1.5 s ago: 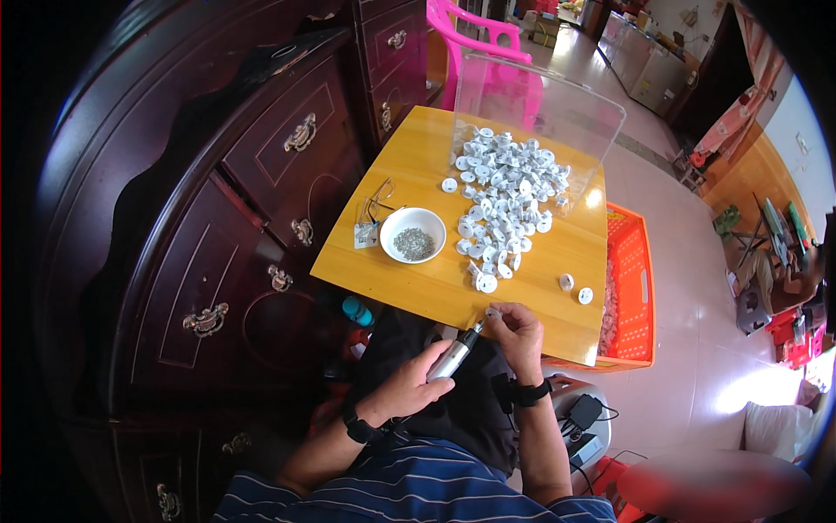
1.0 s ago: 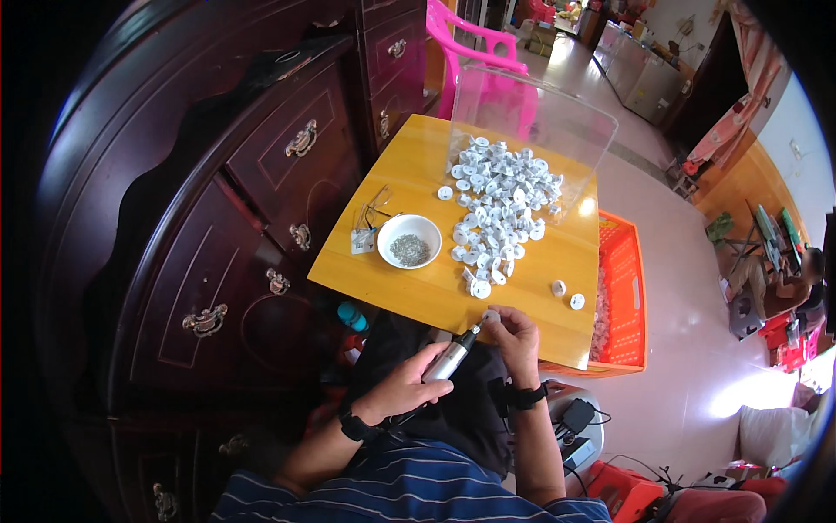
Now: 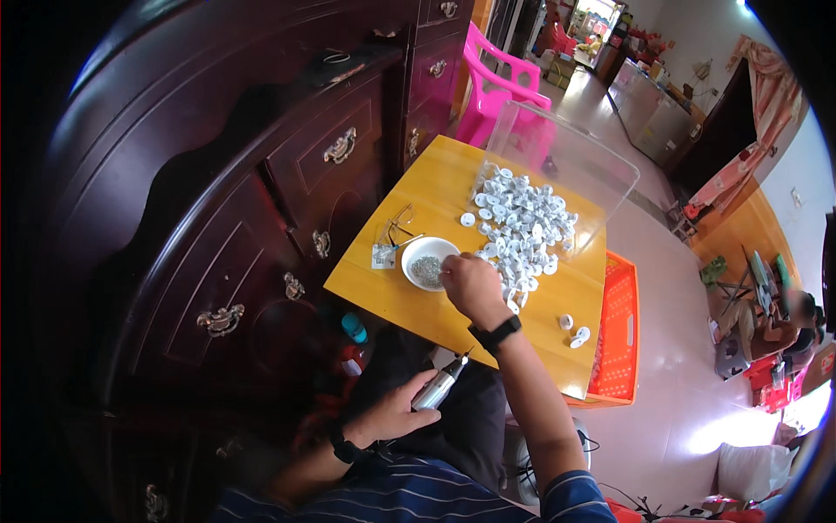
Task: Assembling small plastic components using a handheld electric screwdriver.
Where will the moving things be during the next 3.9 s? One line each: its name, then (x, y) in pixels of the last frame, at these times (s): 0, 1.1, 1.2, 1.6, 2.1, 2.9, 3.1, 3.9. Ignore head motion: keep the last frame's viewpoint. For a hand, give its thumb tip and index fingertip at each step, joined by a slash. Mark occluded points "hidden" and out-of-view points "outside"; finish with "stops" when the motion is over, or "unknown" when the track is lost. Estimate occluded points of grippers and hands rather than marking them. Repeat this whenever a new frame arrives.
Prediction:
right hand: (445, 273)/(448, 272) (423, 266)/(427, 260) (424, 263)/(429, 258) (439, 260)/(441, 258) (507, 335)/(506, 331) (494, 344)/(492, 336) stops

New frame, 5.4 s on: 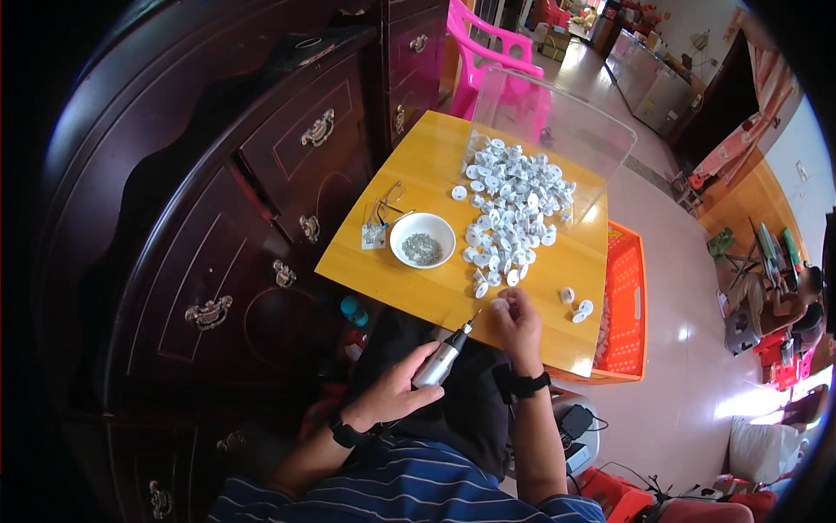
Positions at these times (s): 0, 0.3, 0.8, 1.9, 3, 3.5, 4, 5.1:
silver electric screwdriver: (440, 361) (449, 362) (451, 360) (450, 360) (373, 340) (383, 345) (407, 359) (428, 372)
left hand: (442, 392)/(443, 347) (453, 390)/(451, 345) (455, 387)/(452, 342) (452, 385)/(453, 348) (383, 359)/(379, 327) (392, 369)/(387, 330) (411, 387)/(412, 339) (428, 403)/(432, 353)
right hand: (497, 304)/(499, 298) (491, 315)/(495, 305) (490, 314)/(492, 306) (485, 320)/(486, 314) (512, 307)/(522, 290) (441, 313)/(440, 301) (446, 306)/(439, 299) (484, 318)/(484, 314)

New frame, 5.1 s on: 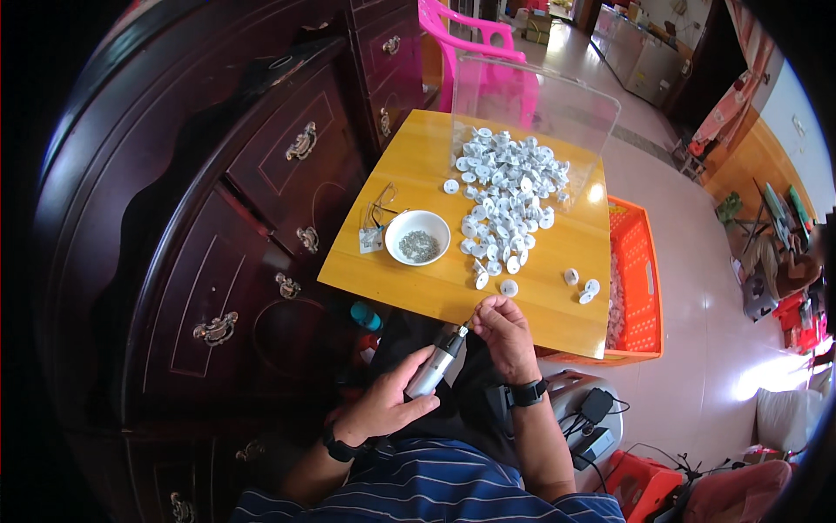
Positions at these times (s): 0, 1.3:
right hand: (486, 308)/(485, 305) (520, 294)/(526, 284)

